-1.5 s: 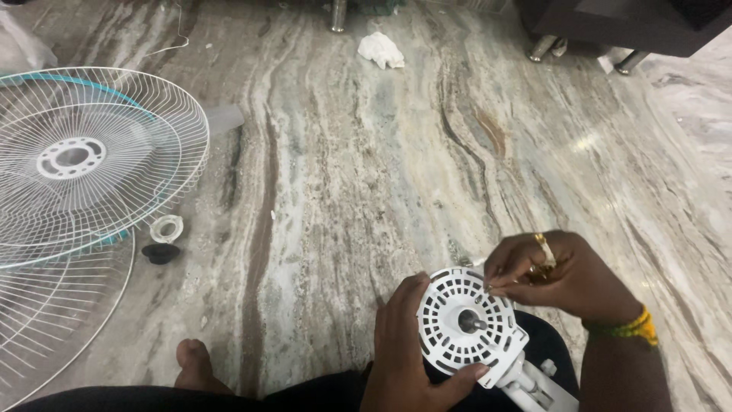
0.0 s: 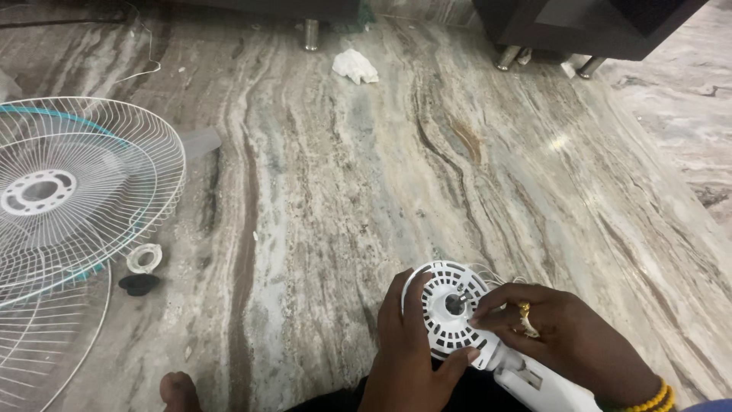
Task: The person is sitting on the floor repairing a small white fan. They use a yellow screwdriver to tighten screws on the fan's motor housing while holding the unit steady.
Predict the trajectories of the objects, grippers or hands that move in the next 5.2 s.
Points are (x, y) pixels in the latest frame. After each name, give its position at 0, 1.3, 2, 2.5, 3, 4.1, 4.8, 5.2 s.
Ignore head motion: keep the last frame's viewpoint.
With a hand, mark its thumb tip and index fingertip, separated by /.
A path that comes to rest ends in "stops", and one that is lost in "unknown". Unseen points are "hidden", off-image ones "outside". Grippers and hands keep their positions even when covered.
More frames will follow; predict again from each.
yellow screwdriver: (520, 325) (513, 305) (530, 287) (498, 295) (494, 298) stops
left hand: (475, 354)/(420, 273) (471, 352)/(416, 284) (461, 349)/(411, 279) stops
right hand: (503, 339)/(479, 320) (476, 319)/(476, 307) (552, 284)/(550, 256) (516, 296)/(517, 272) (504, 298)/(505, 275) (497, 300)/(507, 270) (489, 300)/(503, 266) (489, 301)/(504, 266)

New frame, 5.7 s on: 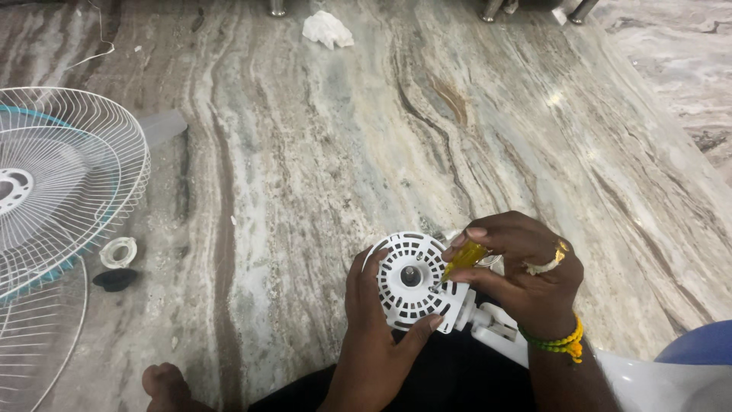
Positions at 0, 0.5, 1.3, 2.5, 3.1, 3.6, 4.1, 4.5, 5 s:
yellow screwdriver: (461, 261) (460, 263) (451, 277) (451, 267) (451, 264) (450, 250) (451, 254) (452, 259) (407, 269)
left hand: (436, 318)/(384, 246) (437, 318)/(382, 245) (420, 298)/(388, 248) (500, 277)/(462, 229) (407, 307)/(339, 266) (489, 357)/(493, 321) (485, 336)/(486, 301) (496, 331)/(497, 296) (510, 355)/(509, 315)
right hand: (455, 273)/(473, 232) (468, 271)/(471, 235) (458, 291)/(463, 258) (461, 286)/(464, 248) (450, 278)/(456, 236) (451, 263)/(450, 227) (451, 264)/(442, 231) (458, 267)/(444, 240) (415, 285)/(393, 259)

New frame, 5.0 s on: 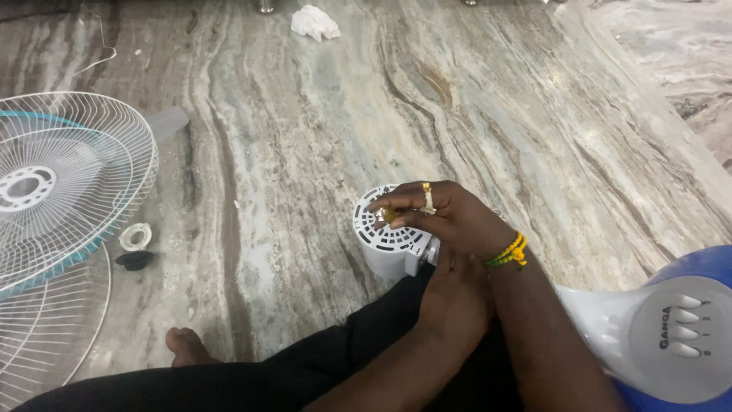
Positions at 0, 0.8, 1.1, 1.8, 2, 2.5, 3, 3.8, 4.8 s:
white fan body with motor housing: (392, 231) (396, 253) (391, 276) (358, 302) (361, 308) (371, 301) (377, 280) stops
yellow screwdriver: (388, 214) (399, 269) (430, 291) (394, 300) (404, 301) (404, 297) (393, 263) (391, 266) (384, 259)
left hand: (490, 292)/(488, 259) (505, 319)/(514, 302) (507, 339)/(514, 323) (476, 336)/(483, 307) (461, 404)/(473, 380) (392, 326)/(374, 272) (394, 294)/(369, 254) (387, 288)/(379, 273) (385, 280)/(381, 266)
right hand: (396, 228)/(375, 206) (414, 269)/(387, 260) (440, 300)/(417, 294) (400, 311)/(382, 311) (410, 309)/(392, 317) (408, 305)/(391, 309) (404, 268)/(378, 264) (400, 290)/(375, 264) (387, 272)/(381, 244)

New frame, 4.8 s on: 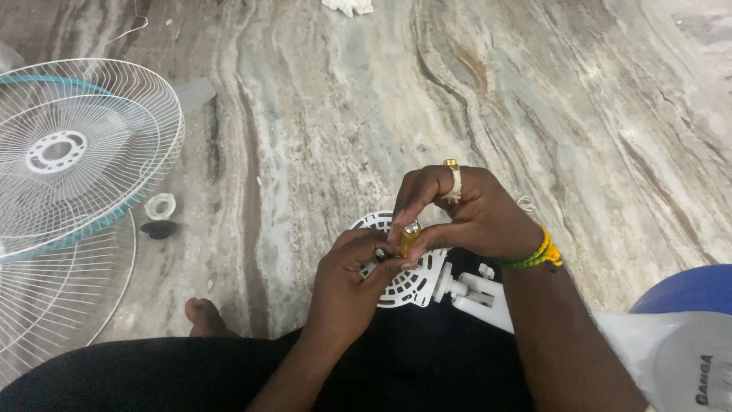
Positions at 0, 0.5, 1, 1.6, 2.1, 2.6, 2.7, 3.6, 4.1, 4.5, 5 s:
yellow screwdriver: (408, 239) (407, 250) (407, 241) (399, 244) (404, 243) (402, 235) (401, 238) (407, 248) (405, 241) (399, 245) (393, 245)
right hand: (411, 253)/(407, 223) (416, 265)/(403, 238) (414, 248)/(413, 224) (409, 243)/(408, 232) (415, 242)/(407, 226) (410, 224)/(406, 215) (413, 231)/(410, 219) (414, 263)/(401, 238) (409, 243)/(398, 229) (405, 268)/(392, 240) (400, 243)/(390, 232)

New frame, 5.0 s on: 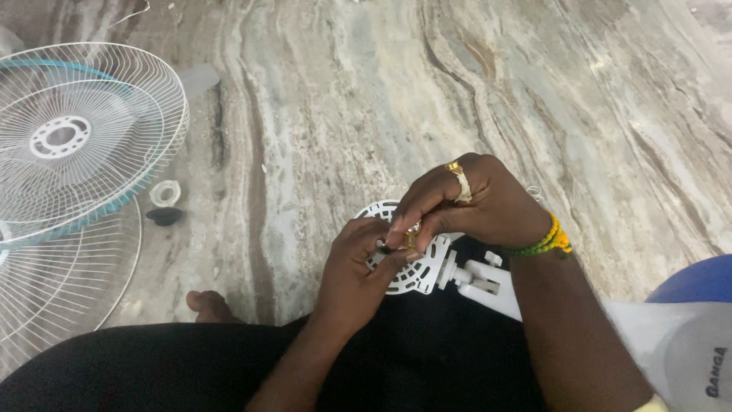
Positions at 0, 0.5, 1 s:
yellow screwdriver: (412, 237) (409, 222) (407, 234)
right hand: (419, 235)/(408, 224) (409, 242)/(410, 207) (415, 234)/(396, 227)

